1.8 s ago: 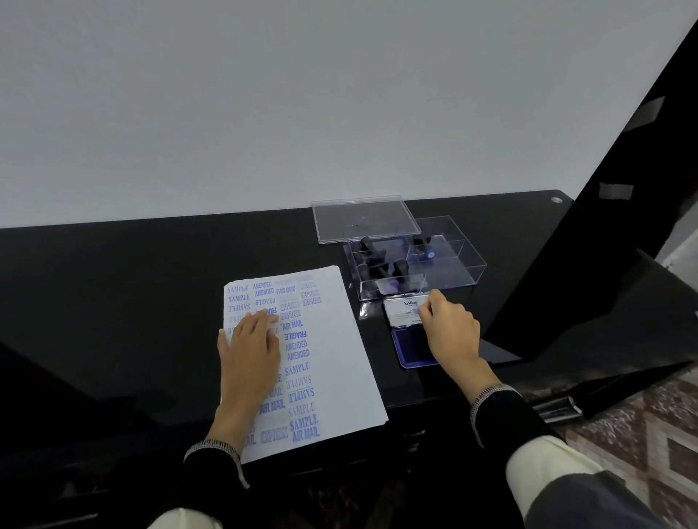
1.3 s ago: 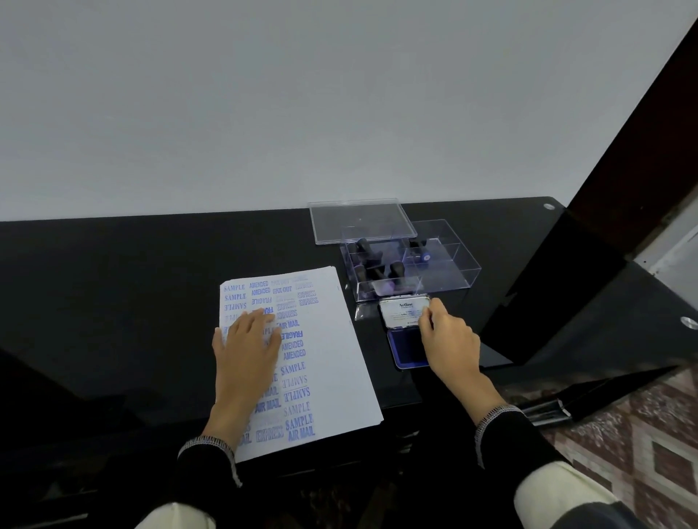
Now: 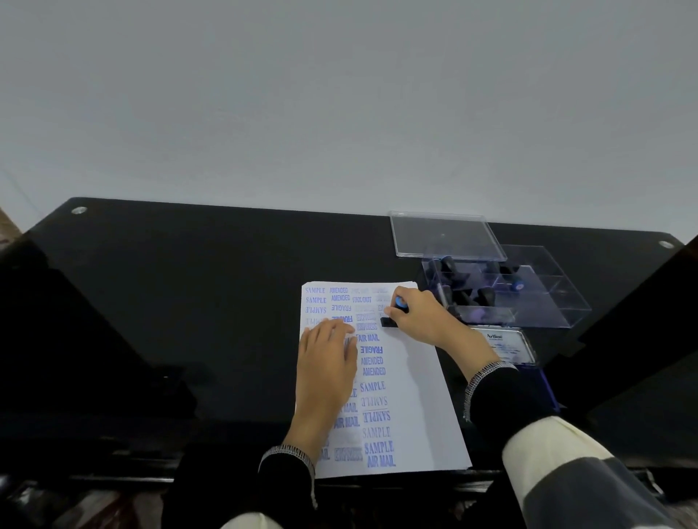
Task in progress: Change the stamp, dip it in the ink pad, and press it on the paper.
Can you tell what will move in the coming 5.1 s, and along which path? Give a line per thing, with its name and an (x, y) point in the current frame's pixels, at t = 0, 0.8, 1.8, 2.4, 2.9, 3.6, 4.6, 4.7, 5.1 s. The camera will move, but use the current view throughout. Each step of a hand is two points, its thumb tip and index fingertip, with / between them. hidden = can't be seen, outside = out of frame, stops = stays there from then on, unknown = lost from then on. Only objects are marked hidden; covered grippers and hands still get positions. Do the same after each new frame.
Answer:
black stamp with light blue top: (397, 312) (391, 314) (389, 313) (389, 312) (389, 314) (389, 314) (426, 289) (421, 296) (422, 331)
left hand: (354, 334)/(352, 327) (365, 336)/(354, 321) (385, 348)/(356, 306) (381, 342)/(354, 309) (367, 331)/(327, 299) (368, 331)/(327, 299) (368, 331)/(327, 299) (369, 330)/(328, 298) (368, 332)/(345, 317)
right hand: (388, 308)/(396, 311) (383, 312)/(390, 310) (385, 309)/(393, 310) (386, 310)/(391, 311) (387, 309)/(393, 312) (386, 311)/(392, 313) (423, 279)/(425, 287) (417, 287)/(421, 296) (421, 326)/(421, 331)

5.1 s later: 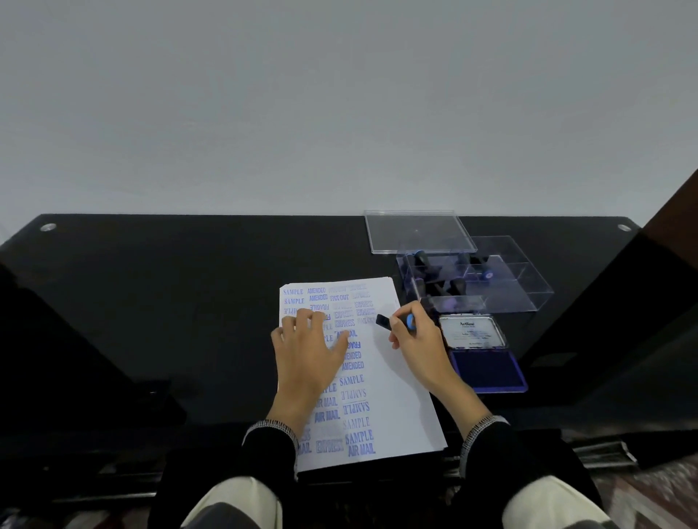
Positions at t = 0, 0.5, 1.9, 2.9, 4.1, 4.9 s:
black stamp with light blue top: (396, 323) (489, 346) (502, 361) (506, 366) (501, 353) (506, 364)
left hand: (346, 328)/(323, 315) (430, 361)/(429, 347) (464, 389)/(454, 352) stops
right hand: (395, 319)/(395, 324) (502, 323)/(494, 348) (495, 346)/(505, 357) (495, 357)/(500, 368) (491, 339)/(496, 356) (496, 354)/(505, 368)

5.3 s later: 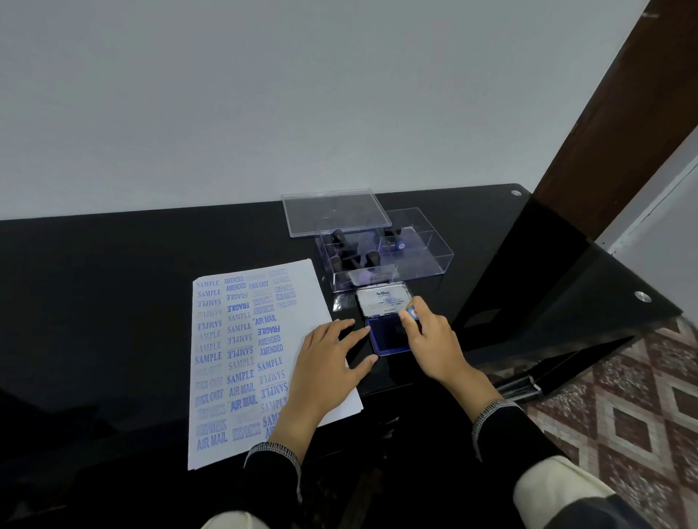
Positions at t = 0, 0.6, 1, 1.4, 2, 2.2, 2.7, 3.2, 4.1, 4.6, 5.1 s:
black stamp with light blue top: (411, 320) (411, 321) (410, 319) (410, 320) (409, 320) (410, 320) (412, 320) (407, 312) (289, 295) (287, 299) (287, 300)
left hand: (373, 350)/(367, 319) (374, 350)/(368, 319) (373, 350)/(368, 319) (373, 350)/(368, 319) (350, 326)/(352, 313) (300, 310)/(302, 298) (284, 322)/(260, 293) (270, 316)/(259, 295) (267, 317)/(268, 303) stops
right hand: (402, 310)/(409, 322) (401, 312)/(410, 324) (401, 311)/(408, 322) (401, 312)/(410, 321) (401, 312)/(410, 320) (402, 313)/(410, 322) (404, 312)/(412, 322) (400, 304)/(406, 317) (278, 284)/(290, 295) (275, 291)/(287, 297) (274, 293)/(284, 295)

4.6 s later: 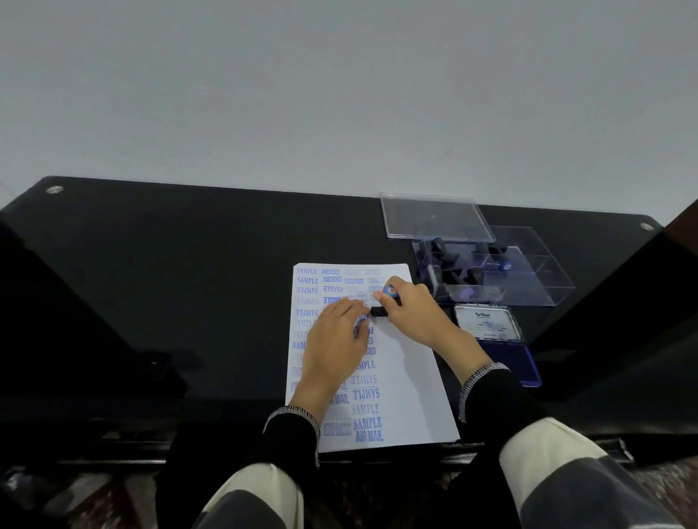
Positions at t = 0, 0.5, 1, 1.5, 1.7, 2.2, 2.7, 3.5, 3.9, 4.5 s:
left hand: (364, 316)/(364, 299) (364, 315)/(365, 300) (351, 308)/(340, 285) (360, 312)/(339, 289) stops

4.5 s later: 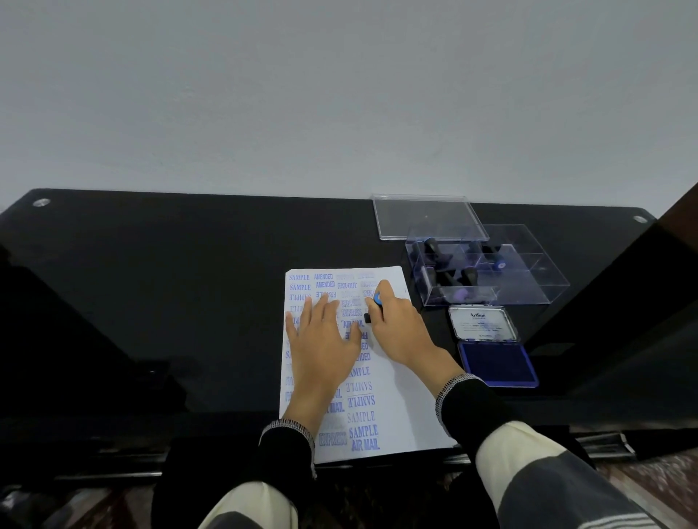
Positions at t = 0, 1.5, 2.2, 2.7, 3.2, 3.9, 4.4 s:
black stamp with light blue top: (375, 308) (376, 310) (375, 309) (374, 305) (376, 306) (428, 295) (410, 312)
left hand: (353, 317)/(332, 294) (353, 317)/(332, 294) (353, 317)/(330, 294) (353, 317)/(332, 293) (354, 317)/(331, 294) (354, 316)/(332, 294) (355, 321)/(351, 306)
right hand: (369, 298)/(377, 302) (370, 301)/(379, 307) (369, 301)/(377, 305) (368, 295)/(376, 297) (370, 299)/(379, 303) (425, 285)/(426, 296) (403, 312)/(404, 310)

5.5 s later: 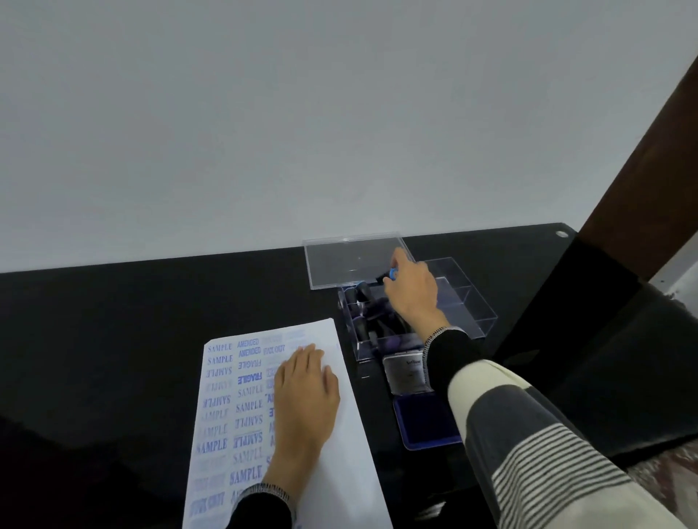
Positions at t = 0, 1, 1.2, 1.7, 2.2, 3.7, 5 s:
black stamp with light blue top: (388, 275) (375, 290) (381, 292) stops
black stamp with dark blue top: hidden hidden hidden (420, 288) (419, 270) (439, 395) (443, 405)
left hand: (326, 368)/(318, 351) (327, 374)/(320, 357) (327, 373)/(319, 356) (326, 371)/(318, 354) (326, 374)/(320, 357) (415, 449)/(398, 384) (411, 446)/(397, 385)
right hand: (388, 277)/(395, 268) (390, 289)/(391, 271) (375, 290)/(389, 276) (420, 283)/(426, 284) (412, 273)/(425, 276) (432, 399)/(432, 382) (442, 407)/(443, 404)

